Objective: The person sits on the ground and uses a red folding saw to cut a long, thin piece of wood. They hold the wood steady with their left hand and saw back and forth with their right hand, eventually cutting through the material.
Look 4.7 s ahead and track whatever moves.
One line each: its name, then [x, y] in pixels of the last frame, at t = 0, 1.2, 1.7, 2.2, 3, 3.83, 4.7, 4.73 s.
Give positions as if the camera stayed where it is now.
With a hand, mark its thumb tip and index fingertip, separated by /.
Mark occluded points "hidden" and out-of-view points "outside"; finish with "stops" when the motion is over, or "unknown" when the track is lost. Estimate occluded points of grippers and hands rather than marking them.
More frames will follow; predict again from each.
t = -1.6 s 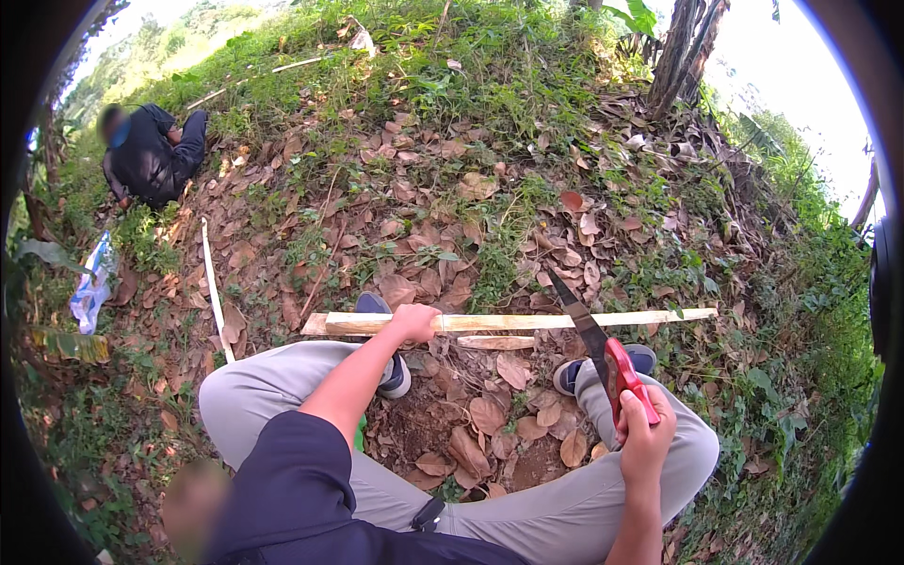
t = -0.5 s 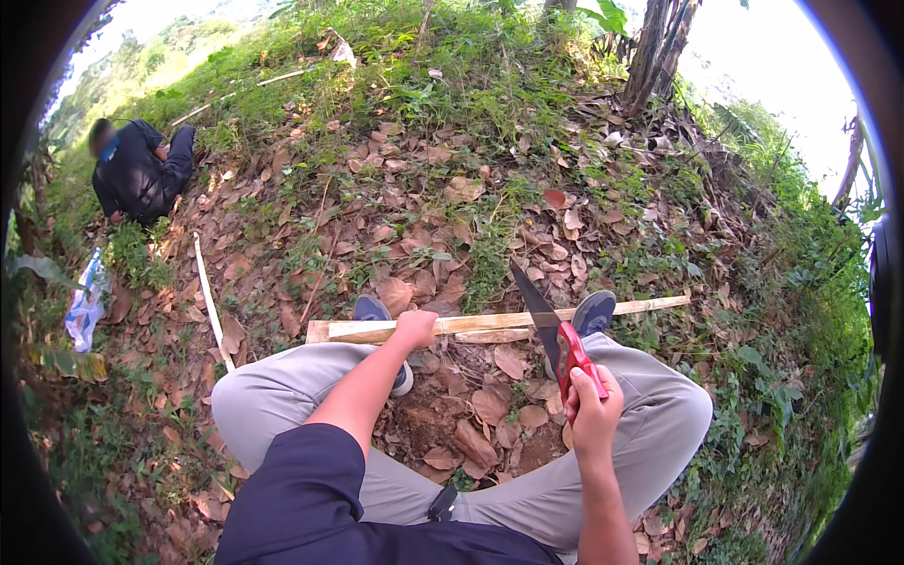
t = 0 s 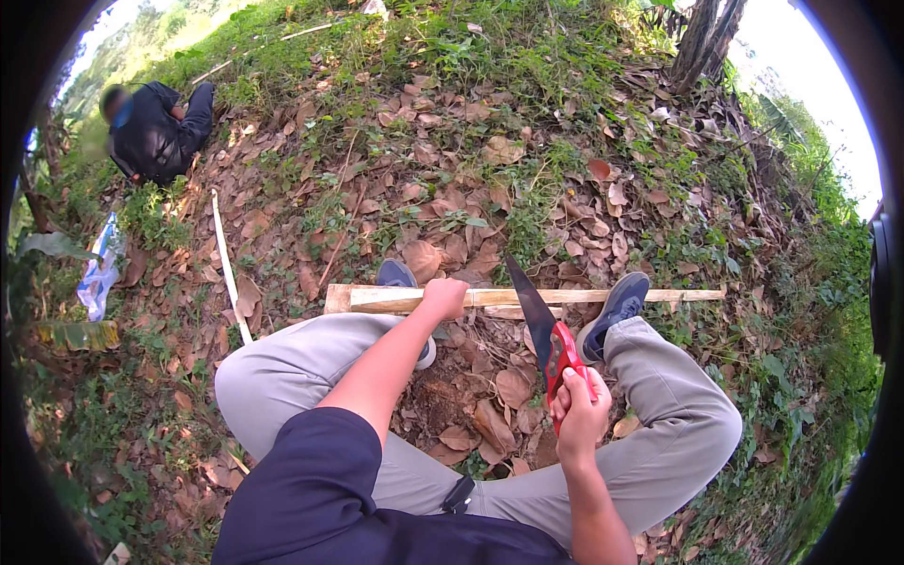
red-handled hand saw: [555, 339] [558, 348] [552, 345] [554, 347] [523, 356] [521, 325] [527, 328] [524, 321]
right hand: [570, 369]/[570, 382] [569, 381]/[568, 390] [563, 384]/[563, 397] [559, 385]/[558, 396] [531, 397]/[531, 406] [529, 344]/[531, 363] [533, 357]/[535, 374] [531, 350]/[533, 366]

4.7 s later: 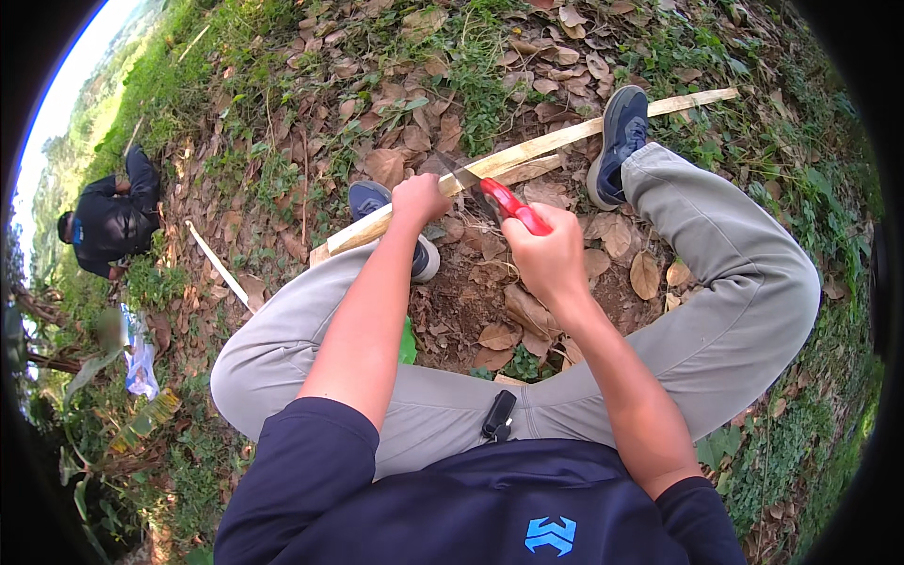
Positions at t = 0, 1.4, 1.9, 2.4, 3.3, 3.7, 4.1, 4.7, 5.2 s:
red-handled hand saw: [492, 189] [481, 186] [477, 179] [490, 172] [477, 176] [498, 179] [502, 229] [501, 195] [477, 210]
right hand: [514, 221]/[526, 239] [495, 213]/[508, 231] [492, 210]/[502, 229] [511, 188]/[516, 209] [499, 211]/[519, 227] [526, 189]/[533, 210] [522, 282]/[545, 301] [524, 227]/[538, 247] [494, 253]/[512, 268]

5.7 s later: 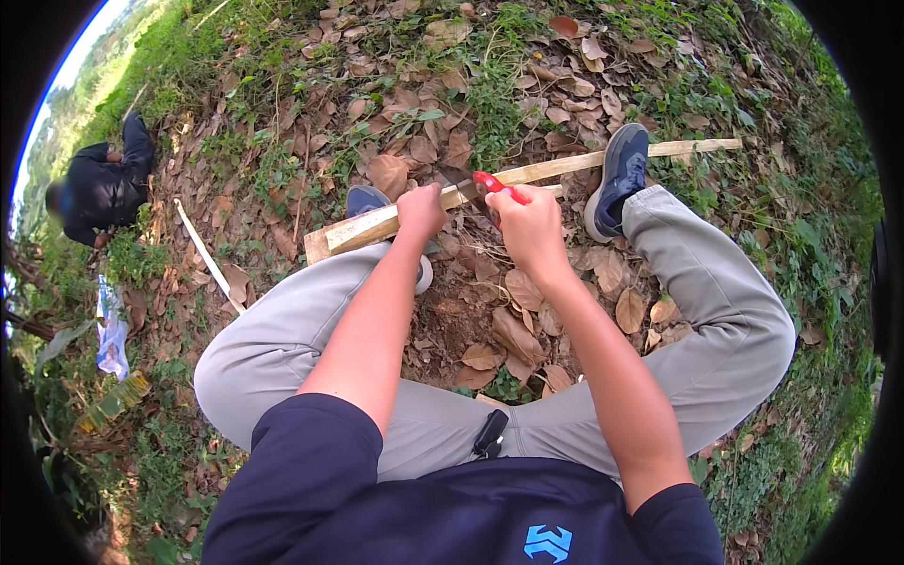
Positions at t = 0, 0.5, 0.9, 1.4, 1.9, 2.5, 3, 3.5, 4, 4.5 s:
red-handled hand saw: [483, 188] [536, 281] [612, 263] [570, 239] [532, 223] [493, 224] [484, 207] [466, 188] [464, 188] [549, 253]
long pale piece of wood: [508, 178] [498, 184] [494, 182] [490, 184] [473, 176] [466, 185] [468, 184] [489, 179] [489, 182] [480, 176]
left hand: [439, 209]/[435, 200] [440, 210]/[439, 201] [438, 208]/[437, 197] [435, 221]/[435, 207] [441, 200]/[434, 181] [431, 206]/[428, 195] [429, 207]/[431, 197] [432, 203]/[432, 196] [429, 204]/[432, 194] [439, 201]/[436, 183]
right hand: [499, 196]/[508, 217] [560, 333]/[573, 355] [643, 328]/[647, 345] [603, 302]/[609, 314] [561, 280]/[565, 290] [517, 270]/[531, 292] [508, 236]/[514, 259] [481, 221]/[490, 242] [476, 217]/[483, 236] [573, 314]/[574, 326]

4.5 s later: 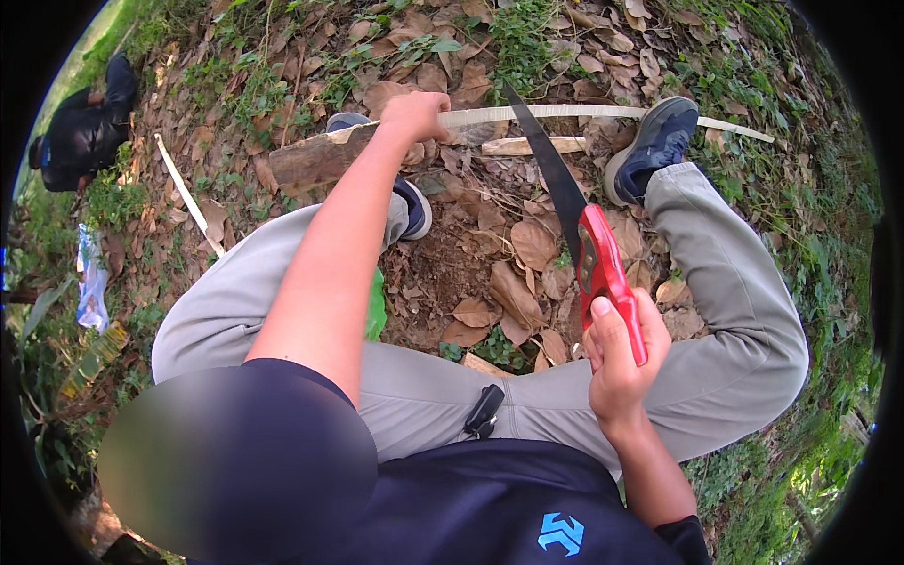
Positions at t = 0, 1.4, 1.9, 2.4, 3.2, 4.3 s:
red-handled hand saw: [583, 222] [529, 211] [527, 216] [513, 182] [507, 210] [488, 170]
left hand: [444, 136]/[443, 116] [446, 157]/[434, 149] [449, 156]/[434, 150] [448, 158]/[437, 149] [449, 155]/[444, 141] [452, 157]/[443, 143]
right hand: [602, 301]/[600, 314] [541, 280]/[544, 290] [536, 288]/[539, 301] [529, 228]/[531, 249] [522, 262]/[527, 282] [497, 221]/[498, 237]

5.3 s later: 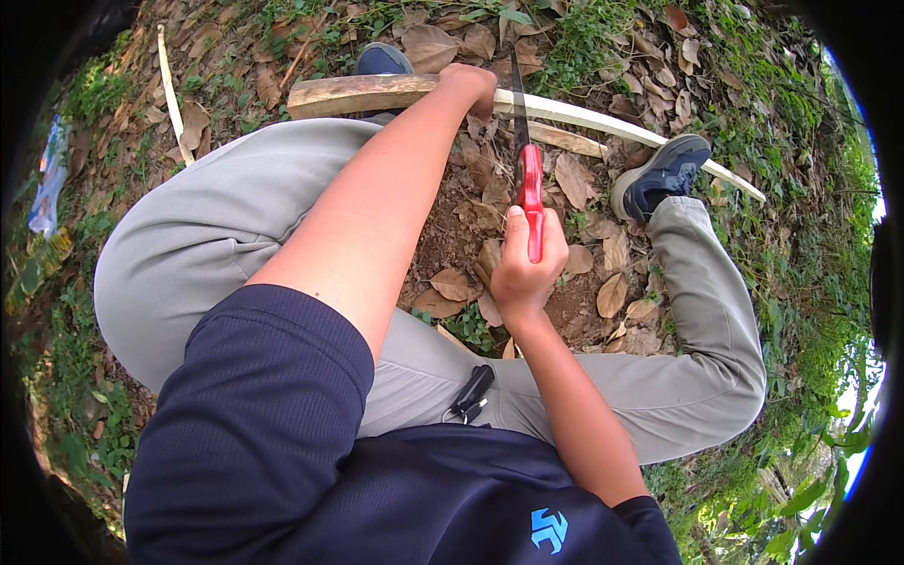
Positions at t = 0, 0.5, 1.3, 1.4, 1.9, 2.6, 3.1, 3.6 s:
red-handled hand saw: [528, 153] [546, 137] [541, 150] [540, 141] [559, 153] [555, 154] [549, 143] [557, 146]
long pale piece of wood: [534, 106] [548, 109] [551, 109] [551, 108] [555, 110] [555, 109] [557, 110] [564, 111]
right hand: [519, 208]/[518, 232] [556, 181]/[549, 204] [547, 192]/[539, 212] [545, 178]/[539, 199] [569, 189]/[563, 211] [559, 190]/[555, 211] [552, 172]/[546, 193] [580, 174]/[578, 196]

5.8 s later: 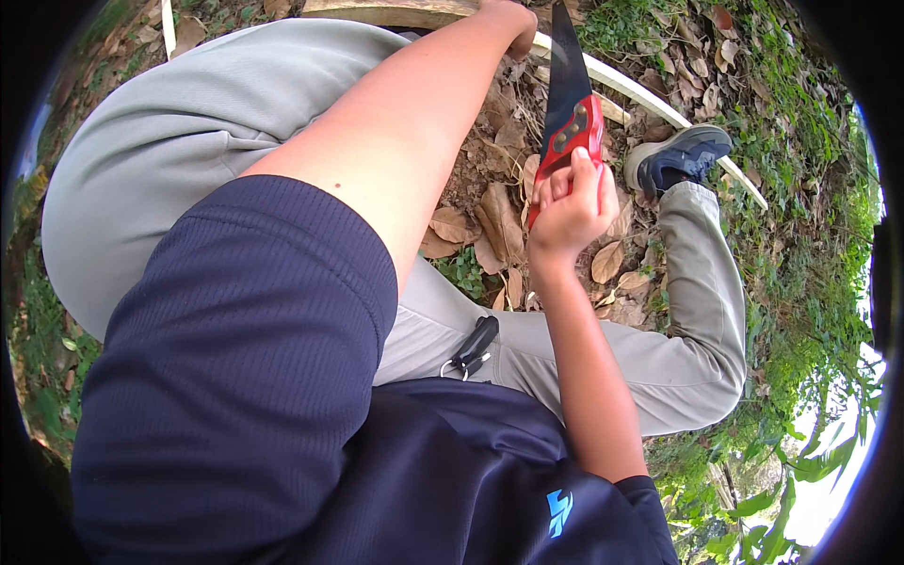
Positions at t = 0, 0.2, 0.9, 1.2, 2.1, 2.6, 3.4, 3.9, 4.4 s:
red-handled hand saw: [575, 113] [574, 106] [591, 102] [581, 113] [553, 122] [589, 100] [581, 125] [590, 122] [577, 113]
long pale piece of wood: [586, 65] [582, 60] [603, 69] [583, 60] [568, 54] [582, 62] [581, 63] [576, 62] [567, 57]
left hand: [506, 54]/[504, 41] [501, 50]/[497, 36] [501, 48]/[496, 37] [503, 45]/[501, 37] [503, 51]/[497, 41] [502, 52]/[498, 46] [501, 57]/[492, 46] [496, 56]/[486, 44] [489, 57]/[484, 45]
right hand: [586, 149]/[580, 172] [583, 149]/[580, 175] [616, 130]/[610, 158] [578, 160]/[572, 187] [518, 204]/[536, 221] [586, 147]/[590, 162] [580, 179]/[584, 198] [594, 177]/[597, 198] [568, 174]/[574, 192]

